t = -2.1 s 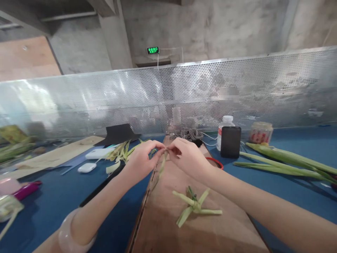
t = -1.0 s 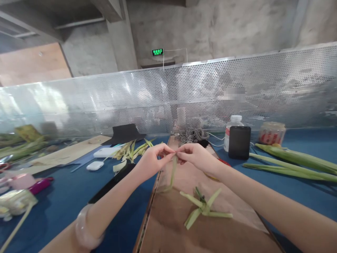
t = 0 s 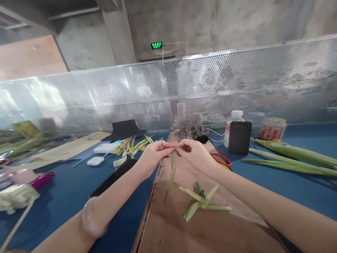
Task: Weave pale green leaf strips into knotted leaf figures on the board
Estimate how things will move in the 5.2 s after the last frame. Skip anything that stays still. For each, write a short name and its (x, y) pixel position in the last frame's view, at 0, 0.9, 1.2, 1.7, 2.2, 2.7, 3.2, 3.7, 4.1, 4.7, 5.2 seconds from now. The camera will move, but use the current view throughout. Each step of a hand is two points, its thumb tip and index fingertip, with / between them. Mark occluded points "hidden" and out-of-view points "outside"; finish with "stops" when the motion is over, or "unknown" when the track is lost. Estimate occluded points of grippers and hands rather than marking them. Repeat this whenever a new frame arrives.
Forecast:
pale green leaf strip: (174, 162) (172, 163) (171, 164) (173, 163) (171, 161) (170, 161) (173, 162) (173, 163) (172, 162) (175, 157) (175, 153)
left hand: (174, 150)/(173, 148) (175, 151)/(174, 151) (175, 151)/(174, 150) (175, 150)/(176, 151) (175, 152)/(175, 149) (175, 152)/(175, 148) (175, 152)/(173, 148) (176, 151)/(175, 153) (176, 152)/(174, 150) (177, 152)/(180, 156) (178, 158)/(179, 157)

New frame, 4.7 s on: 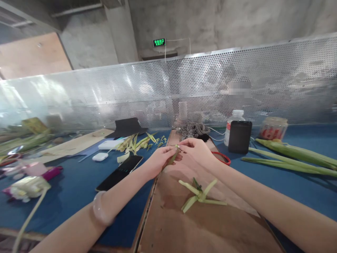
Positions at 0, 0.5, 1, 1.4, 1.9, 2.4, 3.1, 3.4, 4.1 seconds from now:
left hand: (178, 149)/(181, 152) (179, 154)/(180, 154) (180, 155)/(179, 154) (178, 155)/(178, 154) (179, 157)/(179, 155) (181, 156)/(182, 157) (179, 150)/(179, 150) stops
right hand: (181, 146)/(179, 147) (179, 147)/(177, 147) (180, 148)/(174, 149) (180, 149)/(178, 150) (180, 150)/(178, 150) (181, 153)/(180, 150) (180, 148)/(175, 152) (181, 145)/(179, 153) (180, 149)/(180, 155)

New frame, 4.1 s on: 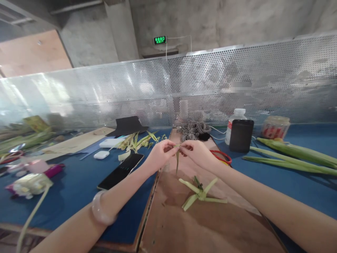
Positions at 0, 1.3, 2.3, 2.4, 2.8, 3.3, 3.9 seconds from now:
pale green leaf strip: (177, 153) (178, 152) (179, 148) stops
left hand: (178, 148)/(178, 147) (178, 147)/(175, 143) (181, 152)/(180, 147) (182, 153)/(181, 147) (182, 155)/(181, 147) (183, 152)/(178, 140) (181, 152)/(179, 144)
right hand: (181, 147)/(182, 154) (181, 147)/(178, 148) (181, 146)/(181, 148) (182, 146)/(181, 149) (180, 146)/(179, 151) (181, 144)/(180, 146) (181, 144)/(178, 148)

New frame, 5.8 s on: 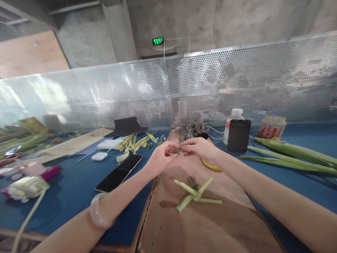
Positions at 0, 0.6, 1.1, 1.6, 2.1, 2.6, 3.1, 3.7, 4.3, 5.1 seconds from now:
left hand: (178, 155)/(178, 148) (177, 152)/(174, 144) (176, 153)/(174, 143) (175, 154)/(175, 144) (180, 153)/(180, 152) (177, 148)/(177, 147) stops
right hand: (181, 148)/(178, 147) (179, 149)/(178, 149) (178, 150)/(180, 149) (178, 153)/(178, 152) (178, 156)/(181, 156) (179, 150)/(179, 154) (176, 155)/(176, 152) stops

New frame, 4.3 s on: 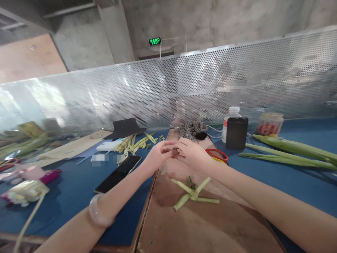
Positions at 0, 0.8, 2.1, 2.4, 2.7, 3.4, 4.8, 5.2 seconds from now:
pale green leaf strip: (176, 150) (177, 151) (176, 151) (176, 151) (175, 151) (174, 150) (175, 148) (182, 139)
left hand: (177, 151)/(175, 143) (175, 150)/(177, 142) (176, 152)/(174, 140) (174, 148)/(176, 140) (175, 151)/(176, 140) (175, 151)/(176, 139) (173, 145)/(180, 144) (178, 189)/(200, 178)
right hand: (174, 155)/(176, 152) (175, 154)/(174, 151) (175, 155)/(174, 151) (176, 154)/(175, 151) (176, 155)/(174, 152) (176, 154)/(174, 151) (178, 149)/(178, 150) (183, 142)/(183, 141)

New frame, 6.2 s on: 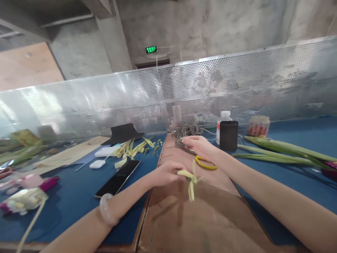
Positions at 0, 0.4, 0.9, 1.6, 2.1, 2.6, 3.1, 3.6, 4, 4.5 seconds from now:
pale green leaf strip: (181, 141) (178, 146) (176, 148) (176, 150) (176, 152) hidden hidden hidden hidden hidden
star-shaped woven leaf figure: (193, 179) (175, 151) (174, 152) (174, 153) (175, 154) (173, 153) (173, 151) (172, 151) (169, 150) (173, 156)
left hand: (188, 179)/(194, 175) (176, 156)/(178, 152) (176, 155)/(178, 153) (172, 149)/(180, 154) (177, 157)/(181, 154) (177, 157)/(179, 151) (176, 153)/(180, 149) (175, 151)/(180, 151) (171, 149)/(174, 151) (175, 155)/(179, 157)
right hand: (183, 141)/(183, 141) (180, 148)/(180, 148) (178, 151)/(179, 153) (178, 151)/(176, 153) (178, 153)/(176, 154) (177, 154)/(175, 153) (179, 152)/(174, 156) (177, 151)/(175, 156) (178, 152)/(171, 153) (178, 155)/(172, 148)

